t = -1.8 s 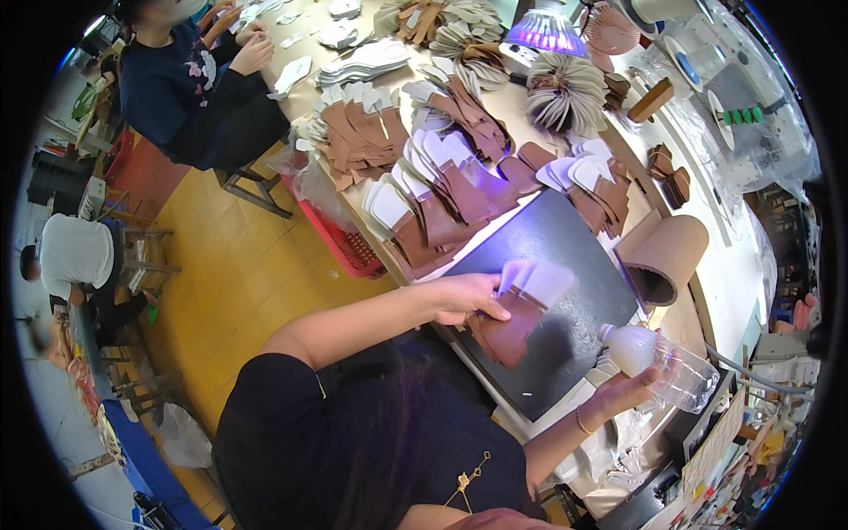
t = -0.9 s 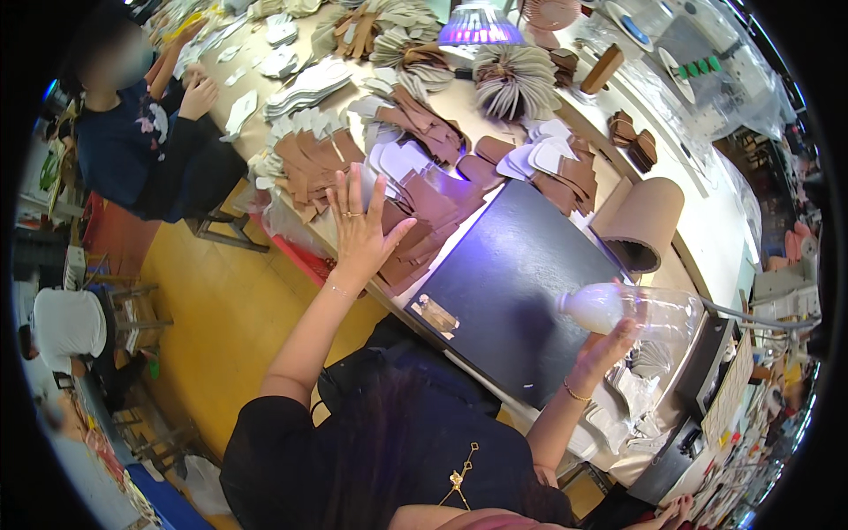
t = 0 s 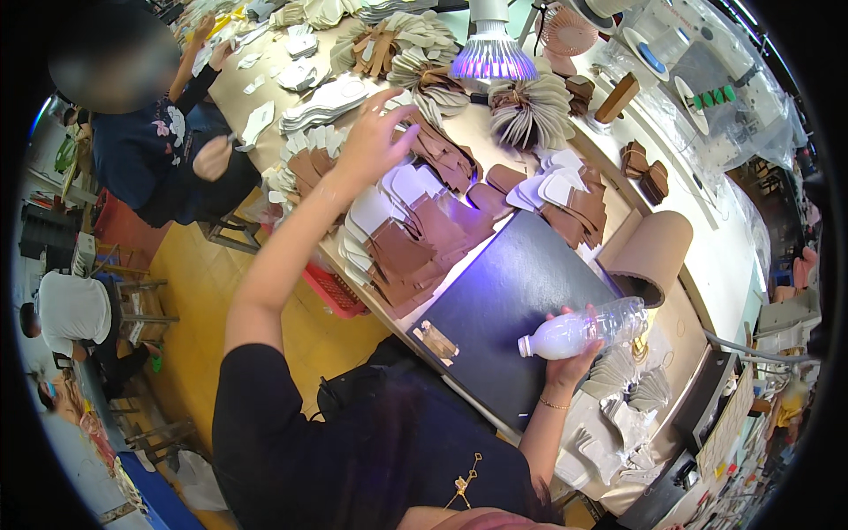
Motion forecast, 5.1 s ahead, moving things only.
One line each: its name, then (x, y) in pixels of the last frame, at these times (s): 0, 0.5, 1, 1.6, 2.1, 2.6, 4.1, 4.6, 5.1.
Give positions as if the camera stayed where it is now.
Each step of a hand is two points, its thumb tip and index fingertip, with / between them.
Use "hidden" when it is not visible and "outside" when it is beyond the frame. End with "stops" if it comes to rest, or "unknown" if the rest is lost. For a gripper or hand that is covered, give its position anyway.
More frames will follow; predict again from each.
clear plastic bottle: (584, 330) (577, 331) (578, 333) (579, 333) (578, 333) (577, 333) (658, 423) (665, 393) (677, 364)
large fanned bundle of leather pieces: (531, 111) (531, 111) (534, 104) (535, 100) (507, 57) (492, 44) (541, 328) stops
left hand: (410, 131)/(412, 104) (427, 79)/(432, 58) (508, 105)/(510, 85) (513, 92)/(502, 91) (480, 42)/(469, 48) (468, 56)/(454, 40) (529, 367)/(531, 315) (421, 162)/(434, 141) (425, 90)/(434, 66)

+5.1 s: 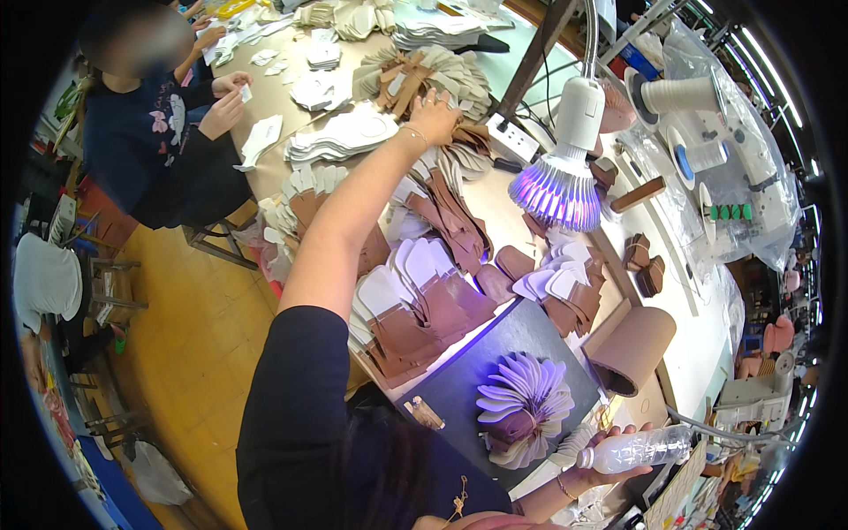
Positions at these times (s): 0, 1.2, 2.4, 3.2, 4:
clear plastic bottle: (637, 449) (621, 450) (625, 463) (617, 470) (617, 466)
large fanned bundle of leather pieces: (523, 408) (523, 408) (523, 408) (525, 406) (609, 228)
small bundle of brown and cream leather pieces: (458, 146) (539, 162) (523, 191) stops
left hand: (447, 139)/(461, 114) (526, 164)/(546, 165) (453, 260)/(497, 237) (530, 436)/(564, 405) (602, 237)/(617, 192)
right hand: (646, 467)/(651, 423) (634, 470)/(636, 425) (635, 485)/(640, 436) (631, 488)/(637, 439) (625, 485)/(632, 442)

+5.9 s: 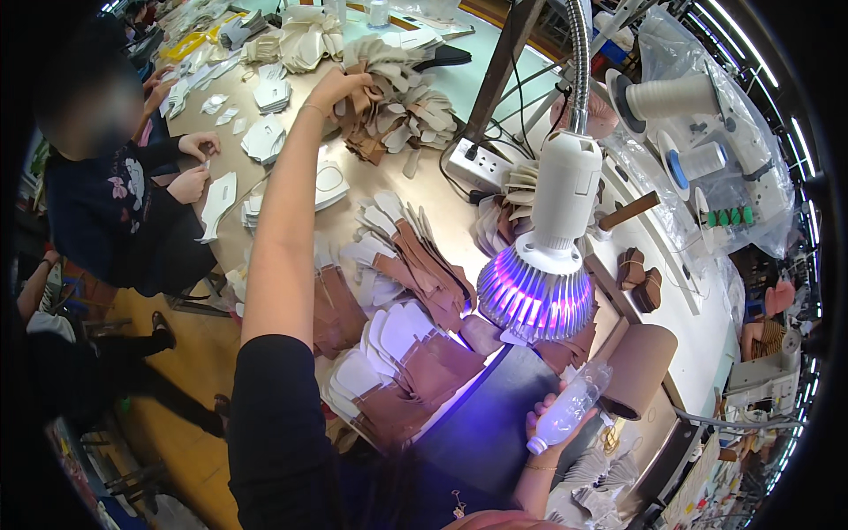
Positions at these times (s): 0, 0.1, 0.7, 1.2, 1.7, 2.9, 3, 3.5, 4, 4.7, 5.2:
clear plastic bottle: (571, 405) (570, 403) (572, 401) (570, 403) (570, 404) (634, 435) (632, 432) (633, 442) stops
bundle of tan straps with white ends: (370, 82) (372, 97) (388, 112) (388, 71) (330, 28) (445, 514) outside outside outside outside (532, 519)
thin rubber band: hidden hidden hidden hidden hidden hidden hidden (485, 481) (496, 480) (516, 465) (530, 455)
left hand: (372, 84)/(362, 83) (367, 85)/(365, 89) (368, 95)/(371, 104) (367, 55)/(365, 59) (281, 24)/(301, 20) (382, 476)/(422, 436) (423, 482)/(461, 454) (475, 479)/(500, 464) (484, 490)/(510, 449) (541, 478)/(544, 484) (540, 441)/(535, 435)
right hand: (597, 409)/(565, 378) (598, 406)/(565, 376) (597, 408)/(563, 379) (596, 409)/(562, 378) (597, 412)/(560, 376) (602, 424)/(633, 416) (607, 421)/(636, 416) (517, 504)/(515, 498) (524, 500)/(543, 476) (531, 521)/(558, 496) (562, 436)/(564, 421)

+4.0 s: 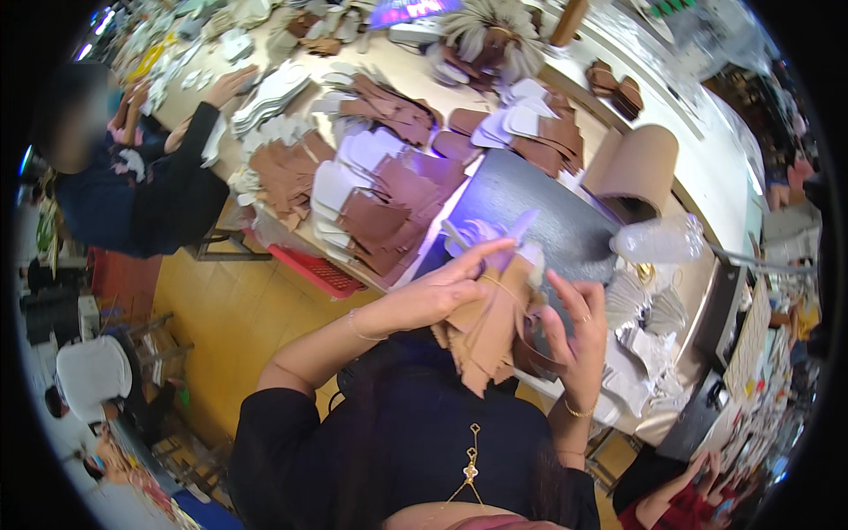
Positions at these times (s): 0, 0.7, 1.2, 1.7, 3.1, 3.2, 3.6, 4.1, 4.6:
bundle of tan straps with white ends: (493, 302) (549, 307) (521, 268) (510, 265) (505, 284) (505, 285) (496, 305) (493, 328) (480, 283)
thin rubber band: (500, 285) (523, 269) (537, 259) (523, 250) (511, 270) (510, 271) (546, 294) (577, 292) hidden
left hand: (485, 295)/(508, 247) (540, 250)/(559, 286) (539, 230)/(542, 244) (528, 239)/(531, 242) (518, 298)/(536, 260) (516, 303)/(537, 265) (499, 339)/(533, 299) (496, 354)/(518, 333) (466, 303)/(493, 280)
right hand: (544, 314)/(553, 270) (548, 321)/(571, 275) (562, 219)/(562, 210) (552, 251)/(557, 250) (529, 284)/(536, 278) (529, 283)/(537, 277) (605, 294)/(598, 301) (694, 287)/(687, 288) (649, 248)/(648, 247)

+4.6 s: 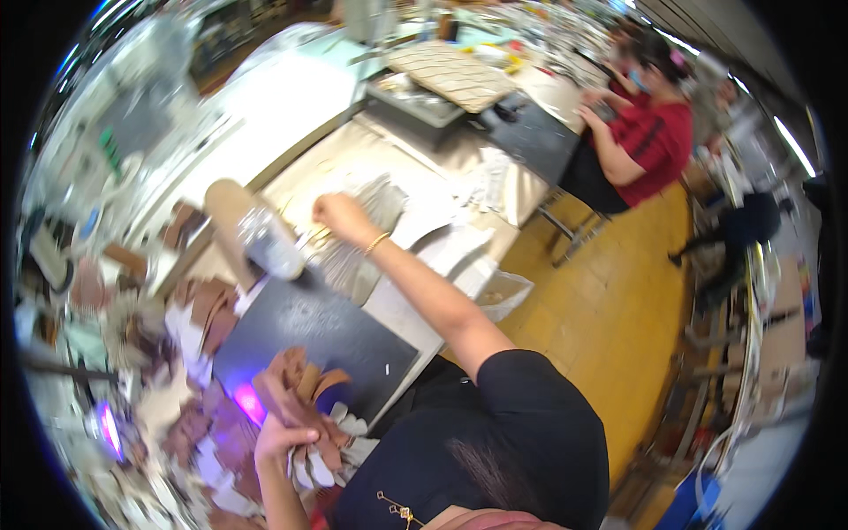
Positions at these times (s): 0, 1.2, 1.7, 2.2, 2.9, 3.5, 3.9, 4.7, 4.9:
bundle of tan straps with white ends: (305, 417) (310, 395) (307, 387) (308, 392) (309, 390) (301, 376) (298, 375) (326, 414) (324, 410)
left hand: (315, 437)/(309, 400) (315, 403)/(317, 382) (308, 399)/(311, 385) (310, 397)/(308, 376) (317, 395)/(312, 372) (316, 397)/(310, 374) (312, 399)/(305, 373) (346, 420)/(336, 383) (344, 426)/(333, 398)
right hand: (316, 219)/(317, 217) (705, 341)/(706, 346) (702, 372)/(695, 348) (723, 320)/(699, 177) outside (324, 521)/(280, 524) (334, 501)/(288, 513) (324, 413)/(273, 382) (332, 407)/(290, 378)

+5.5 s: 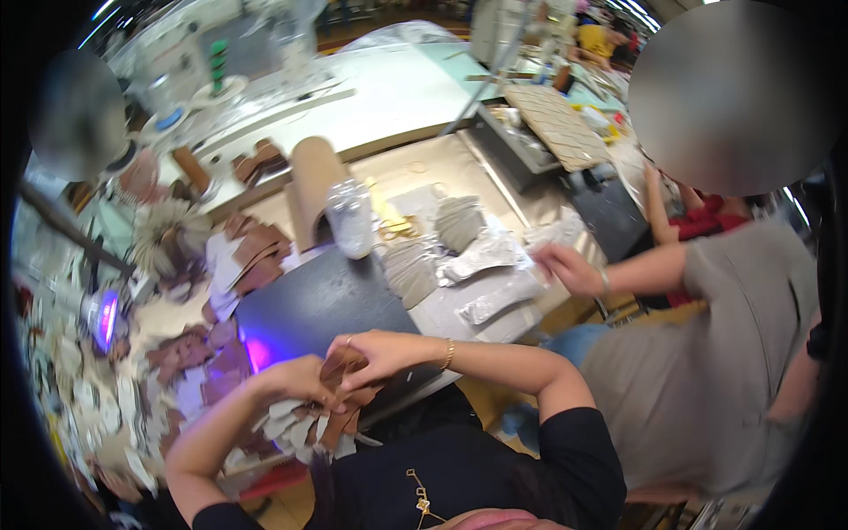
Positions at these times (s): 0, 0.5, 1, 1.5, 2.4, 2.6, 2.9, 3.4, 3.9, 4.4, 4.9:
bundle of tan straps with white ends: (322, 404) (338, 396) (333, 392) (327, 375) (329, 377) (331, 369) (332, 358) (341, 354) (339, 348) (336, 348) (320, 346)
left hand: (345, 409)/(337, 401) (357, 393)/(355, 383) (351, 392)/(350, 383) (339, 376)/(338, 367) (327, 326)/(336, 348) (310, 302)/(340, 334) (280, 301)/(321, 319) (278, 339)/(315, 333) (278, 348)/(313, 330) (265, 334)/(305, 322) (225, 321)/(283, 315)
right hand: (346, 388)/(333, 359) (353, 369)/(348, 343) (346, 357)/(342, 343) (343, 353)/(339, 337) (344, 349)/(339, 338) (350, 337)/(342, 325) (364, 325)/(359, 312) (374, 322)/(370, 310) (374, 318)/(371, 304) (376, 320)/(373, 306) (363, 325)/(361, 308)

